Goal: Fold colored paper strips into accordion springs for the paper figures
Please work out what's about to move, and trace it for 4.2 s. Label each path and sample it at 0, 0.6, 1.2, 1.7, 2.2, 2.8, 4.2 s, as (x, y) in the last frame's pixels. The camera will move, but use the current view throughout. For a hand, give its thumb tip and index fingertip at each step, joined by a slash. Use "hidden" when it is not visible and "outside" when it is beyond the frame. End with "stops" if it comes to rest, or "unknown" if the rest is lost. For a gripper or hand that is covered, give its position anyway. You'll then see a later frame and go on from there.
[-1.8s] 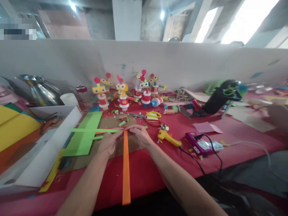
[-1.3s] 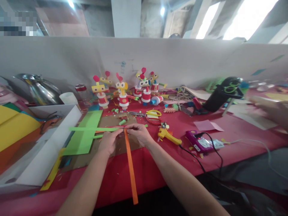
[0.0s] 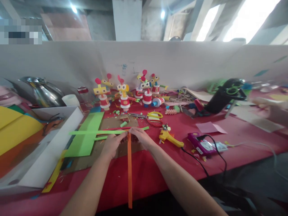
joined green and orange paper strips: (129, 133) (130, 134) (128, 132) (137, 126) (128, 130) (128, 131) (126, 132)
left hand: (128, 132)/(127, 138) (129, 134)/(128, 138) (127, 134)/(126, 136) (123, 135)/(125, 128) (126, 129)/(127, 129) (127, 132)/(126, 130) unknown
right hand: (128, 130)/(130, 136) (129, 130)/(131, 137) (132, 126)/(129, 128) (137, 126)/(137, 125) (130, 129)/(130, 129) (129, 131)/(130, 131) (129, 130)/(127, 133)

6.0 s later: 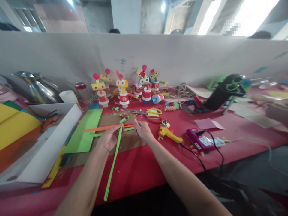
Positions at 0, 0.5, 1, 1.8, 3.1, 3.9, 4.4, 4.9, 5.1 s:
joined green and orange paper strips: (122, 125) (126, 128) (129, 128) (127, 128) stops
left hand: (122, 125)/(121, 126) (126, 128)/(124, 127) (130, 129)/(130, 128) (126, 129)/(127, 132) (125, 126)/(126, 126) (126, 128)/(125, 128) (126, 128)/(125, 130) (126, 127)/(125, 126) (126, 127)/(125, 127)
right hand: (132, 120)/(134, 130) (126, 129)/(126, 131) (128, 128)/(129, 130) (127, 128)/(127, 129) (127, 127)/(128, 126) (128, 128)/(128, 126) (128, 127)/(127, 127) (127, 128)/(127, 127) (130, 123)/(129, 125)

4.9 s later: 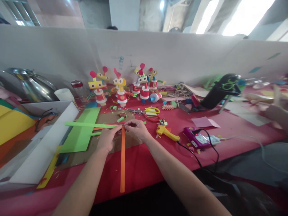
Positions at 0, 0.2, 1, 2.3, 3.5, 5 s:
joined green and orange paper strips: (123, 127) (124, 126) (126, 126) (125, 121) (117, 122) (123, 126)
left hand: (124, 126)/(123, 125) (123, 125)/(123, 125) (124, 125)/(124, 126) (125, 124)/(126, 123) (117, 123)/(115, 122) (122, 124)/(121, 126)
right hand: (125, 127)/(124, 126) (127, 122)/(127, 123) (125, 124)/(128, 129) (127, 122)/(126, 125) (134, 118)/(134, 128) (124, 127)/(122, 128)

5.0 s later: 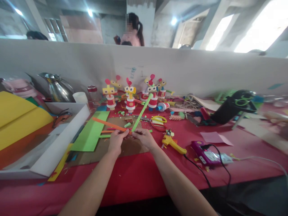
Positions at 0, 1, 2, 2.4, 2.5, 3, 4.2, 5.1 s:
right hand: (131, 133)/(130, 134) (136, 127)/(134, 130) (132, 132)/(132, 129) (138, 126)/(136, 131) (137, 126)/(136, 129) (140, 126)/(139, 123) (141, 124)/(140, 128) (141, 125)/(139, 131)

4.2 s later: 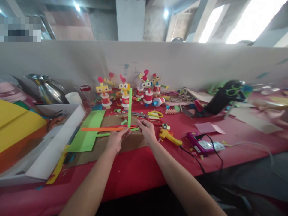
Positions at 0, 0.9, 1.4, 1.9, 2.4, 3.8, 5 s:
right hand: (137, 120)/(136, 125) (137, 121)/(135, 127) (138, 119)/(137, 127) (140, 118)/(137, 128) (133, 124)/(131, 126) (131, 129)/(129, 127) (133, 126)/(129, 124)

